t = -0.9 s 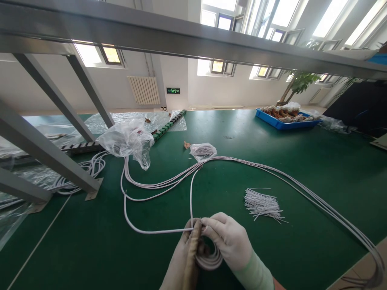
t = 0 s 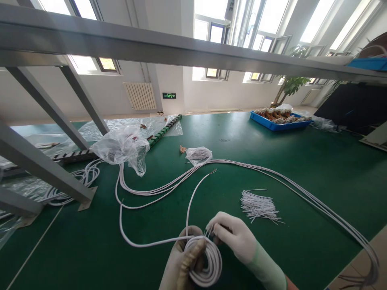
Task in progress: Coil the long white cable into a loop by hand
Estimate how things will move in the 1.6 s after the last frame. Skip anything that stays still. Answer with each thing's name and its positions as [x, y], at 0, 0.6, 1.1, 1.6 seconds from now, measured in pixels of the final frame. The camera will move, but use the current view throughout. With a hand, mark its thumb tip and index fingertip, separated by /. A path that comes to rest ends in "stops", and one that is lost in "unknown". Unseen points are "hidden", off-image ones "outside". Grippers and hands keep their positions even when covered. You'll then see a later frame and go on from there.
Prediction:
coiled white cable: [204, 260] [205, 266] [206, 269] [205, 270]
white twist tie: [208, 234] [210, 242] [212, 247] hidden
left hand: [203, 237]/[202, 237] [204, 240]/[205, 242] [205, 243]/[206, 245] [196, 232]/[202, 246]
right hand: [213, 224]/[208, 230] [219, 236]/[205, 231] [214, 249]/[216, 251] [213, 251]/[223, 258]

